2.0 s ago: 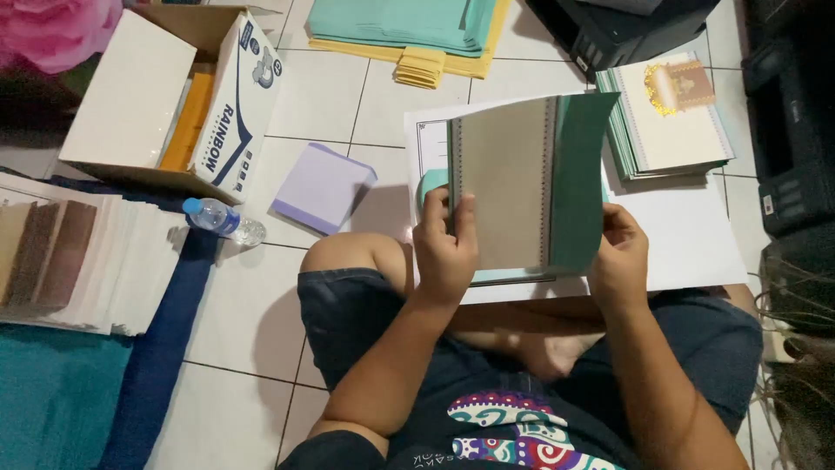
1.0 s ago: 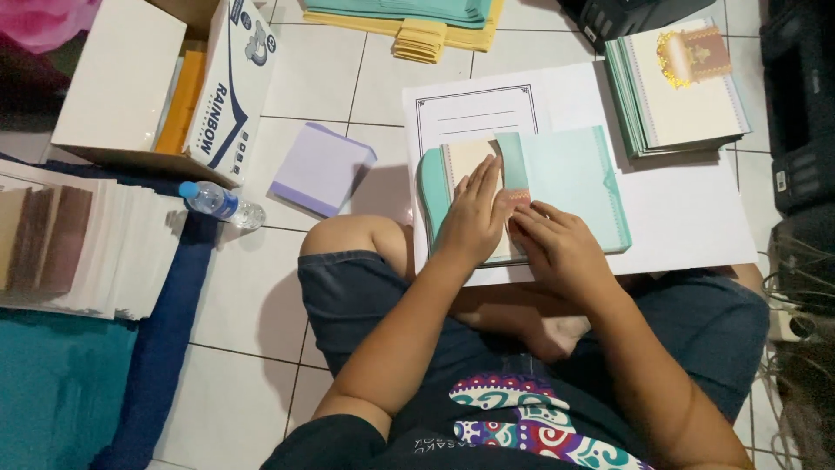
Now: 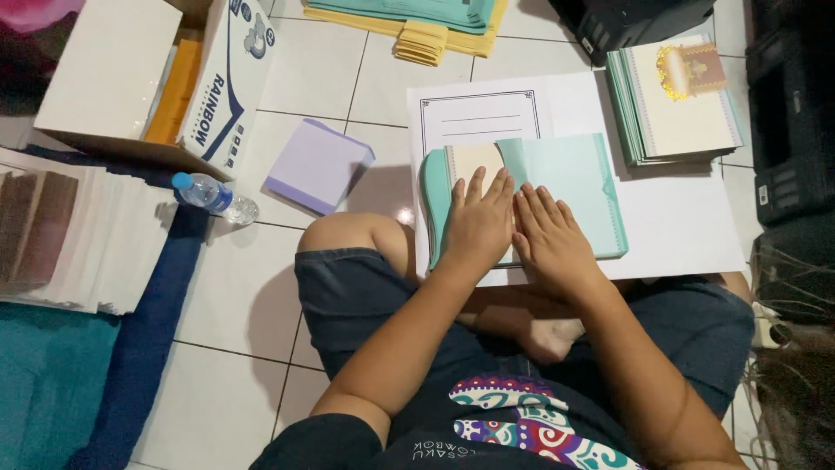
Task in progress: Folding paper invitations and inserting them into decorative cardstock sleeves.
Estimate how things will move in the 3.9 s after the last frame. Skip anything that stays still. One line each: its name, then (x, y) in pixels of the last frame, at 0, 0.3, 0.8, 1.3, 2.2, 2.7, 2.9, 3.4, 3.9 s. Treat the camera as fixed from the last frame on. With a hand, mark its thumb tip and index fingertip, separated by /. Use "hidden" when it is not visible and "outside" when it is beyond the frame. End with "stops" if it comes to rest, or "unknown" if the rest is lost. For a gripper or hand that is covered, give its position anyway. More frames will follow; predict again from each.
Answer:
left hand: (510, 208)/(512, 179) (507, 208)/(509, 179) (507, 207)/(506, 180) (497, 205)/(500, 192) (519, 222)/(537, 221) (515, 217)/(513, 187) (513, 215)/(511, 184) (504, 217)/(512, 184) (519, 224)/(526, 196)
right hand: (513, 234)/(519, 197) (513, 178)/(508, 143) (516, 229)/(515, 192) (517, 245)/(525, 203) (575, 214)/(552, 199) (529, 240)/(523, 207) (518, 215)/(513, 177) (524, 259)/(523, 218) (532, 186)/(522, 147)

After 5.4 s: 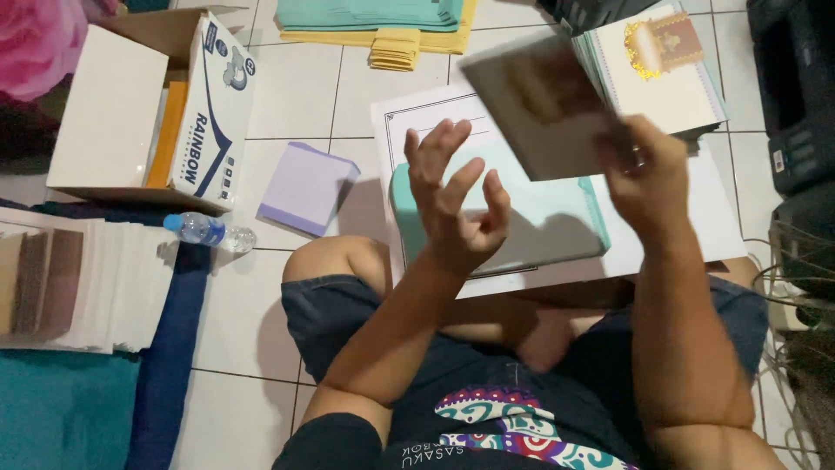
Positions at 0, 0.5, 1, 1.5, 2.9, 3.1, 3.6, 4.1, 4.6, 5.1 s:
cream and teal invitation card: (548, 107) (666, 74) (660, 74) (671, 72) hidden hidden hidden hidden hidden hidden
stack of folded invitations: (652, 73) (657, 83) (652, 82) (672, 84) (519, 159) (522, 158) (526, 173) (519, 171) (514, 172) (525, 166)
left hand: (492, 171)/(478, 166) (634, 88)/(577, 66) (652, 113)/(602, 60) (647, 67)/outside (462, 210)/(444, 156) (458, 212)/(445, 157) (459, 211)/(460, 171) (471, 194)/(464, 161) (482, 189)/(472, 161) (481, 210)/(457, 162)
right hand: (605, 148)/(604, 135) (692, 102)/(725, 77) (690, 109)/(690, 99) (722, 100)/(783, 17) (486, 203)/(478, 149) (520, 209)/(514, 142) (575, 189)/(590, 154) (572, 194)/(575, 151) (545, 187)/(525, 151) (546, 202)/(546, 202)

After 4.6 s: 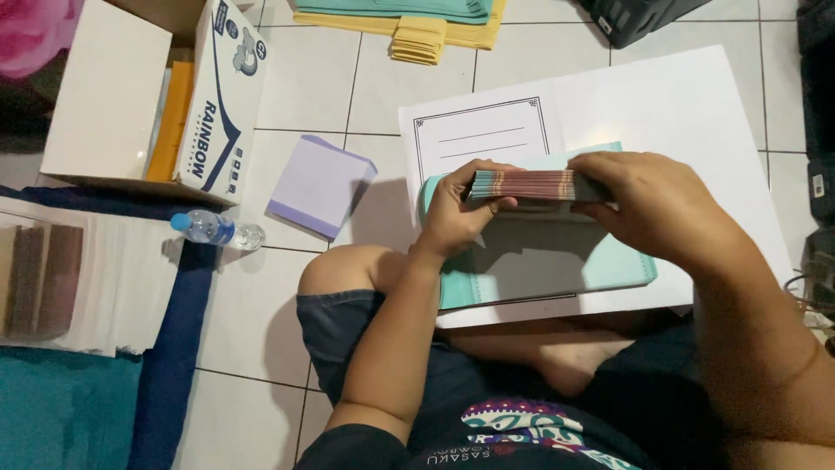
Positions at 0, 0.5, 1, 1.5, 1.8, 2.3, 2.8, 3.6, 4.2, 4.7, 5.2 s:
stack of folded invitations: (561, 189) (572, 183) (562, 187) (681, 94) (683, 87) (678, 94) (686, 88) stops
cream and teal invitation card: (538, 238) (538, 238) (538, 238) (538, 238) (538, 238) (538, 238) (538, 238) (522, 211) (519, 209) stops
stack of unfolded teal sheets: (538, 238) (538, 238) (538, 238) (538, 238) (538, 238) (538, 238) (538, 238) (521, 215) stops
left hand: (525, 204)/(519, 175) (523, 227)/(502, 174) (515, 211)/(507, 190) (627, 103)/(610, 94) (657, 101)/(612, 61) (813, 153)/(824, 144) (774, 241)/(767, 250) (427, 212)/(406, 202) (444, 206)/(416, 187) (530, 221)/(530, 185) (535, 223)/(527, 194)
right hand: (592, 209)/(575, 168) (588, 222)/(587, 220) (568, 212)/(570, 221) (708, 119)/(709, 87) (710, 88)/(709, 100) (715, 106)/(730, 106) (742, 101)/(789, 55) (630, 209)/(646, 202) (583, 226)/(626, 209) (571, 232)/(621, 211) (616, 230)/(613, 204)

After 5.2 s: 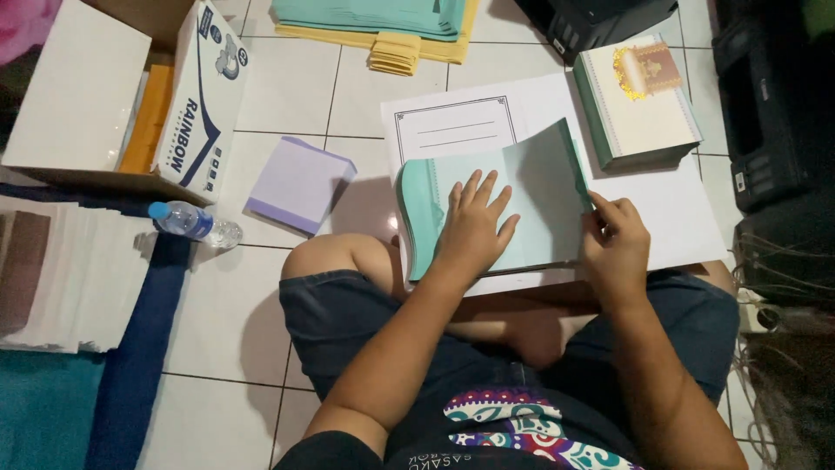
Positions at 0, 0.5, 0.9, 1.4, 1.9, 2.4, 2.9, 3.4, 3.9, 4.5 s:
cream and teal invitation card: (498, 209) (477, 211) (459, 216) (457, 217) (459, 217) (460, 214) (459, 209) (459, 221) (485, 202) (469, 208)
left hand: (518, 217)/(510, 191) (457, 180)/(458, 175) (493, 212)/(485, 178) (490, 210)/(483, 176) (488, 208)/(480, 177) (488, 207)/(479, 176) (499, 223)/(502, 191) (488, 219)/(504, 203) (450, 189)/(424, 156) (506, 210)/(488, 165)
right hand: (592, 219)/(588, 195) (515, 243)/(510, 213) (521, 237)/(508, 209) (513, 241)/(506, 202) (494, 202)/(495, 165) (491, 197)/(494, 159) (520, 247)/(511, 202) (581, 214)/(589, 183) (532, 225)/(547, 188) (521, 238)/(505, 216)

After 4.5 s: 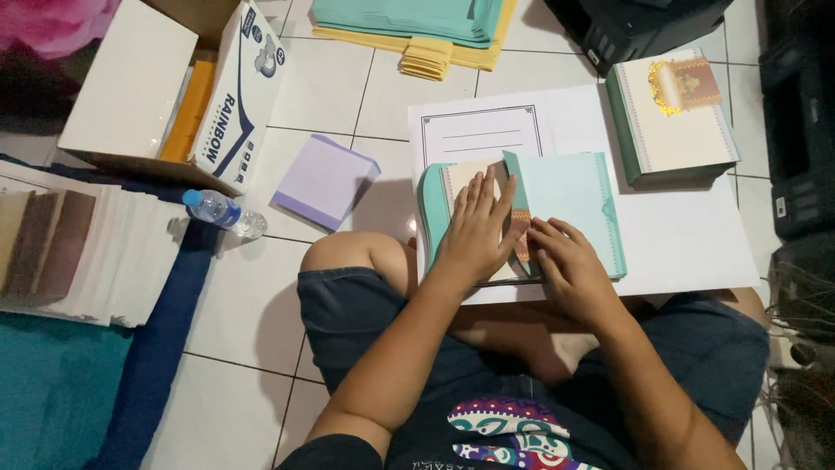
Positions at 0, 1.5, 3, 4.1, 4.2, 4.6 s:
left hand: (528, 224)/(512, 177) (503, 218)/(501, 186) (527, 226)/(521, 193) (512, 215)/(508, 182) stops
right hand: (541, 252)/(526, 229) (524, 234)/(511, 194) (538, 256)/(529, 230) (531, 239)/(531, 200) (533, 257)/(533, 217) (523, 206)/(523, 171)

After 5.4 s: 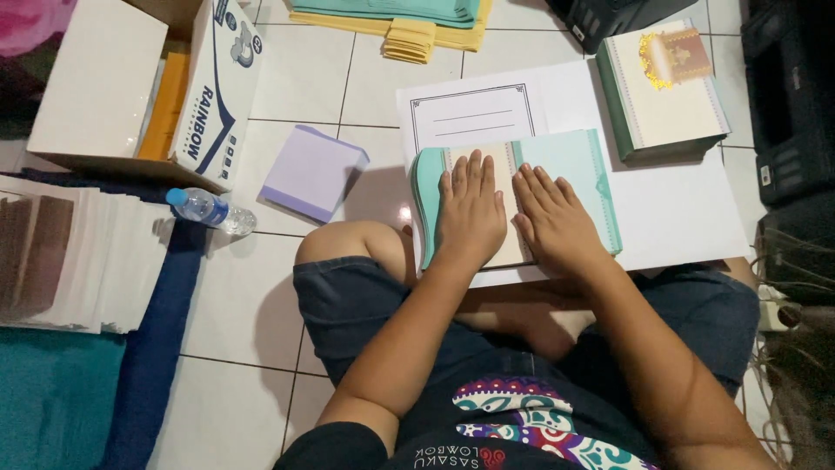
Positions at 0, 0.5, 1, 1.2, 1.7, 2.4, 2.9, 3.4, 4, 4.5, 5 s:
cream and teal invitation card: (485, 205) (492, 205) (490, 204) (490, 206) (486, 202) (520, 219) (692, 58) (663, 84) (672, 79) stops
cream and teal invitation card: (568, 176) (568, 176) (568, 176) (568, 176) (568, 176) (568, 176) (568, 176) (568, 176) (568, 176) (522, 198) (528, 194)
left hand: (498, 193)/(489, 160) (497, 193)/(486, 159) (491, 190)/(476, 157) (491, 191)/(477, 158) (512, 276)/(509, 193) (486, 228)/(526, 213) (529, 212)/(533, 192) (533, 213)/(532, 179) (540, 217)/(532, 182) stops
right hand: (514, 215)/(515, 177) (510, 186)/(511, 149) (511, 192)/(512, 155) (515, 211)/(517, 173) (561, 190)/(544, 160) (555, 217)/(540, 209) (733, 91)/(742, 75) (699, 107)/(725, 90) (598, 206)/(620, 194) (594, 212)/(619, 196) (620, 218)/(623, 184)

